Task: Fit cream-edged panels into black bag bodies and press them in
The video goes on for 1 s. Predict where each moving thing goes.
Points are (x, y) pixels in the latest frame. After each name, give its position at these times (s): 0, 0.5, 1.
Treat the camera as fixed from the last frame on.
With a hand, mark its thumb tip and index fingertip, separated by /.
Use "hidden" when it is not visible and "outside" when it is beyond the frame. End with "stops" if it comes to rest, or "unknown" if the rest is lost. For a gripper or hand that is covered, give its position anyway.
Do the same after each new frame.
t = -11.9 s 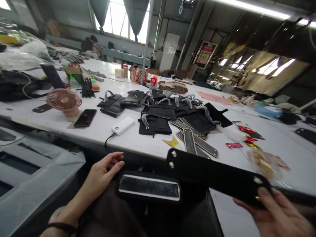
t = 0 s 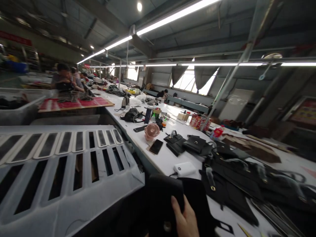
black bag body with metal clasp: (170, 207) (144, 212) outside
right hand: (172, 195)/(170, 189) (148, 185)/(145, 184) outside/(155, 222)

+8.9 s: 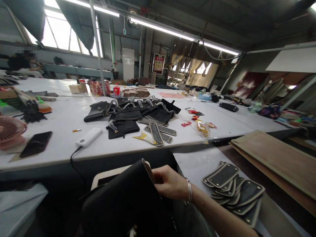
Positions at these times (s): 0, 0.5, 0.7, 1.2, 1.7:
black bag body with metal clasp: (126, 207) (129, 215) (152, 217) (187, 182) (154, 172)
right hand: (147, 188)/(152, 189) (155, 210)/(165, 218) (163, 193)/(170, 198) (208, 163)/(208, 164) (167, 146)/(165, 146)

